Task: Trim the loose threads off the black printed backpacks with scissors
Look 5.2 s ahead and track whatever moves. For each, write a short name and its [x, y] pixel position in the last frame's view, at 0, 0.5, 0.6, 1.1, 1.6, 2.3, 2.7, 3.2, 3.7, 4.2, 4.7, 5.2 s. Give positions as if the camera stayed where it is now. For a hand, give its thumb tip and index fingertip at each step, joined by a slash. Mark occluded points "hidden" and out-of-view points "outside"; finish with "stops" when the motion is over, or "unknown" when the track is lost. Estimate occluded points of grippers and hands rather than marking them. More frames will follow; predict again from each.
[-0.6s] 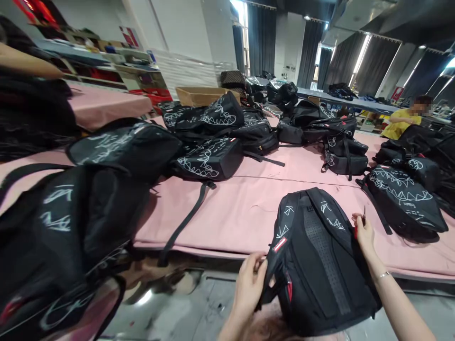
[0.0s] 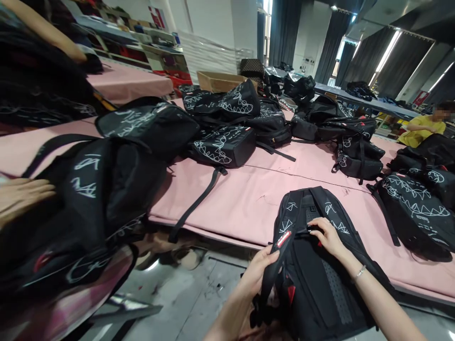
black printed backpack: [323, 270] [313, 264] [311, 263] [311, 263] [312, 267] [317, 263] [319, 265] [320, 263] [319, 266] [321, 263] [319, 263] [317, 264]
thread snips with red ribbon: [307, 230] [297, 224] [296, 224] [290, 227] [291, 230] [307, 240] [307, 243] [309, 242] [313, 235] [311, 237] [311, 236] [308, 229]
right hand: [312, 232]/[308, 227] [297, 227]/[293, 223] [296, 227]/[292, 224] [292, 231]/[287, 230] [294, 232]/[289, 231] [311, 244]/[306, 238] [314, 246]/[308, 238] [316, 247]/[310, 238] [313, 237]/[311, 235] [310, 239]/[309, 238] [311, 237]/[310, 237] [307, 231]/[306, 231]

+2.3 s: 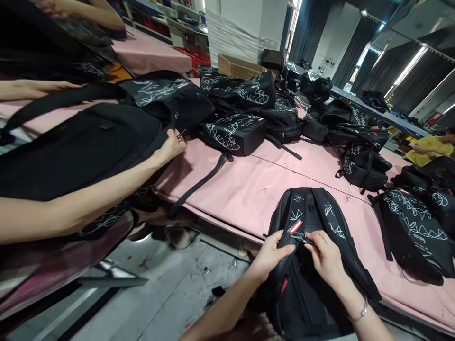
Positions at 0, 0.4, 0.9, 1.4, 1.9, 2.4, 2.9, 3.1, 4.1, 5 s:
thread snips with red ribbon: [306, 241] [307, 244] [309, 243] [312, 237] [310, 238] [310, 237] [307, 230] [303, 228] [300, 220] [294, 223]
left hand: [297, 248]/[296, 236] [303, 248]/[302, 235] [305, 249]/[305, 236] [296, 246]/[295, 238] [294, 242]/[293, 233] [295, 243]/[294, 235] [290, 244]/[291, 236] [287, 245]/[289, 237] stops
right hand: [310, 245]/[306, 238] [313, 248]/[308, 239] [315, 248]/[310, 239] [313, 239]/[311, 236] [309, 240]/[308, 239] [311, 238]/[308, 238] [307, 232]/[305, 231] [306, 229]/[305, 229] [301, 222]/[299, 222] [293, 228]/[292, 226]

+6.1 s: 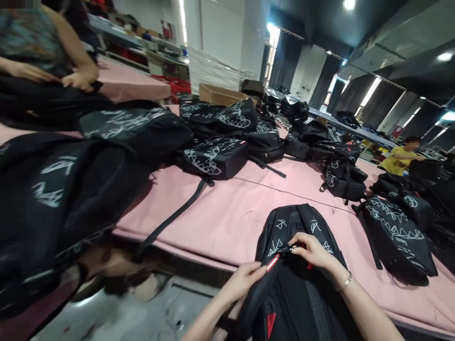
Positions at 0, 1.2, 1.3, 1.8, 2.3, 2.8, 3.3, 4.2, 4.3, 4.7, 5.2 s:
black printed backpack: [299, 282] [307, 219] [310, 221] [321, 218] [320, 222] [321, 223] [343, 232] [343, 237] [342, 236] [314, 223] [344, 245]
thread snips with red ribbon: [290, 249] [330, 276] [328, 282] [330, 287] [335, 261] [334, 254] [352, 259] [352, 214] [356, 218] [339, 236] [389, 215]
left hand: [268, 266]/[267, 272] [287, 196]/[281, 180] [294, 209]/[290, 190] [326, 235]/[324, 235] [325, 236]/[320, 239] [327, 237]/[323, 243] [346, 229]/[337, 233] [357, 188]/[351, 194] [347, 172]/[340, 181] [294, 166]/[289, 170] [319, 243]/[338, 234]
right hand: [293, 249]/[291, 248] [325, 269]/[333, 259] [322, 272]/[327, 263] [324, 282]/[314, 279] [345, 269]/[328, 279] [345, 263]/[327, 271] [358, 260]/[338, 260] [354, 214]/[347, 214] [356, 221]/[350, 218] [337, 231]/[337, 230] [381, 208]/[381, 211]

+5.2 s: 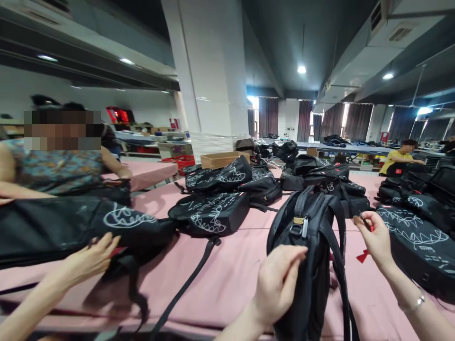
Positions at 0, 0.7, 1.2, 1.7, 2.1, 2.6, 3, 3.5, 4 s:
black printed backpack: [307, 260] [295, 272] [306, 271] [305, 272] [306, 273] [308, 275] [311, 278] [311, 274] [316, 274]
thread snips with red ribbon: [365, 223] [318, 242] [341, 237] [323, 238] [319, 236] [319, 239] [309, 265] [301, 278] [299, 273]
left hand: [297, 266]/[307, 253] [271, 229]/[274, 251] [307, 233]/[308, 235] [294, 236]/[299, 238] [290, 236]/[295, 239] [281, 273]/[287, 268] [282, 278]/[284, 257] [278, 264]/[279, 274] [274, 269]/[280, 275]
right hand: [355, 218]/[360, 221] [320, 244]/[312, 234] [337, 243]/[337, 237] [319, 242]/[327, 243] [315, 241]/[322, 243] [317, 246]/[319, 241] [312, 279]/[311, 266] [306, 287]/[306, 285] [310, 287]/[312, 290]

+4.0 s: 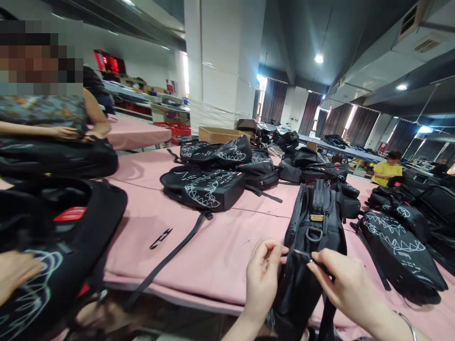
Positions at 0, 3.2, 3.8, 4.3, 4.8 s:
black printed backpack: [311, 260] [275, 197] stops
black printed backpack: [404, 254] [320, 264] [276, 314] [291, 317] [288, 302]
thread snips with red ribbon: [306, 256] hidden outside [348, 279] [358, 315]
left hand: [281, 248]/[285, 255] [293, 230]/[289, 222] [239, 260]/[230, 260] outside [353, 327]/[357, 332]
right hand: [316, 269]/[316, 272] [367, 305]/[363, 308] outside [341, 276]/[337, 274] unknown

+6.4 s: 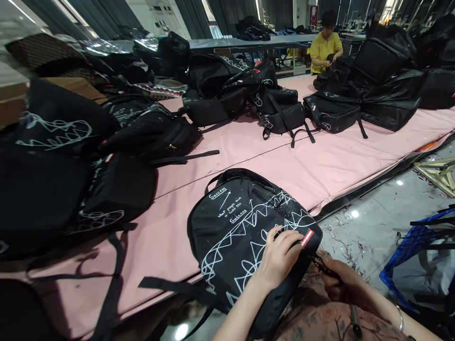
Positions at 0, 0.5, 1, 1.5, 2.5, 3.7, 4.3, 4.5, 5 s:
thread snips with red ribbon: [318, 260] [312, 255] [310, 255] [327, 226] [307, 235] [313, 221] [311, 221] [310, 222] [304, 231]
left hand: [298, 247]/[305, 248] [298, 250]/[304, 242] [297, 250]/[304, 251] [300, 275]/[309, 251] [296, 280]/[298, 259] [291, 280]/[296, 257] stops
right hand: [322, 256]/[317, 272] [317, 250]/[311, 265] [313, 251]/[311, 266] [331, 228]/[325, 222] [314, 233]/[309, 233] [316, 221]/[315, 222] [314, 220]/[313, 221] [312, 223]/[312, 223] [304, 231]/[305, 233]

